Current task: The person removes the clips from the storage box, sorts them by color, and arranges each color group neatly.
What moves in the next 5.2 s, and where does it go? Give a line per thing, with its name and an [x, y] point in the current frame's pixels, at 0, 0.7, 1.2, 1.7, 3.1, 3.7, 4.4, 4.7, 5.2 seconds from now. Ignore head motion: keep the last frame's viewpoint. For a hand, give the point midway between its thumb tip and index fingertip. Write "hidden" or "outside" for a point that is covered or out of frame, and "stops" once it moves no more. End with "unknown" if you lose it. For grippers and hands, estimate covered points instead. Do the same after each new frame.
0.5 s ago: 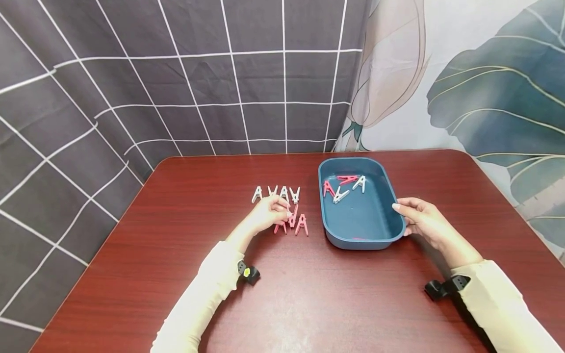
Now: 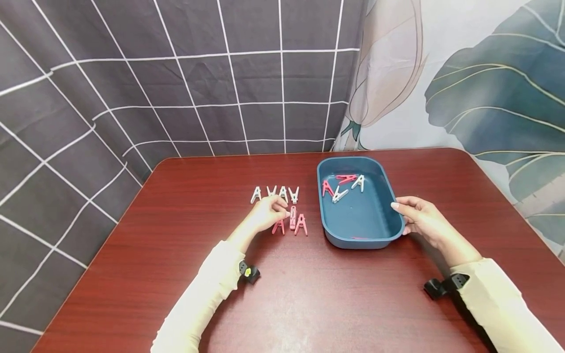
left hand: [292, 212] [301, 210] [305, 211] [303, 211] [292, 217] [292, 215] [295, 229] [292, 230] [312, 202]

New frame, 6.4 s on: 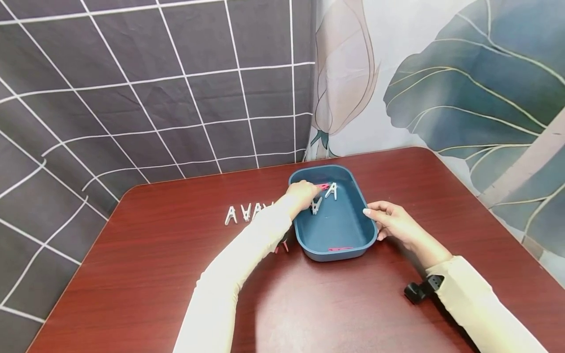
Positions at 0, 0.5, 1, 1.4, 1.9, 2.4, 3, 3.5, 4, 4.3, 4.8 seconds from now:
pink clothes clip: [310, 201] [317, 201] [311, 184] [305, 191] [278, 209] [247, 228] [225, 238] [227, 239] [230, 241] stops
left hand: [320, 196] [324, 196] [318, 182] [307, 186] [281, 201] [248, 218] [227, 229] [230, 231] [232, 230] [233, 233] [239, 237]

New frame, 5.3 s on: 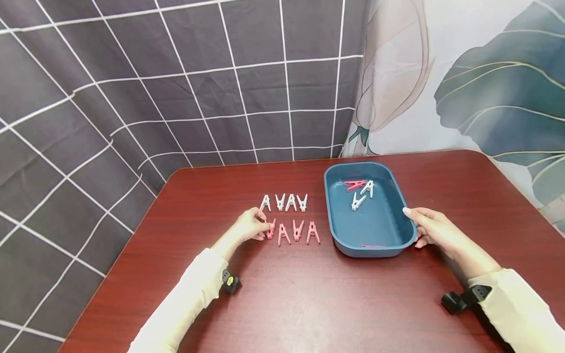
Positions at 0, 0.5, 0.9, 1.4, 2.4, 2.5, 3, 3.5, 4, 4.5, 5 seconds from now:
left hand: [271, 225] [272, 212] [290, 207] [319, 202] [360, 198] [365, 196] [372, 195] [371, 197] [368, 199] [362, 197] [364, 194]

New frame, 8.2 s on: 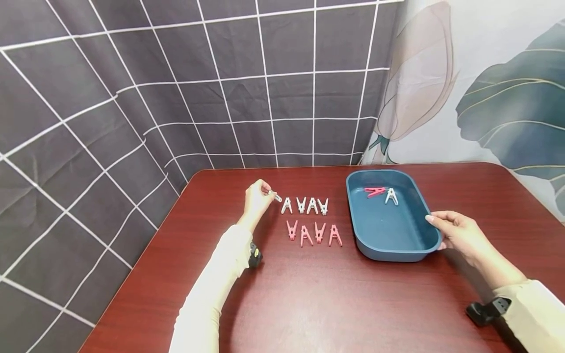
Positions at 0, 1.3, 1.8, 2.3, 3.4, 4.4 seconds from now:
left hand: [275, 192] [278, 204] [275, 189] [303, 183] [358, 186] [385, 188]

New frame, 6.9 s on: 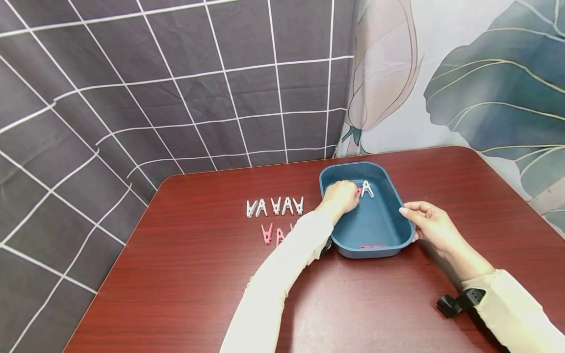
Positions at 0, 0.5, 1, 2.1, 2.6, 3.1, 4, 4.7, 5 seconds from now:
pink clothes clip: [358, 192] [359, 196] [359, 196] [362, 178] [344, 174] [328, 183] [305, 211] [268, 218] [262, 222]
left hand: [360, 199] [361, 196] [361, 200] [368, 182] [350, 177] [331, 181] [308, 210] [271, 215] [265, 219]

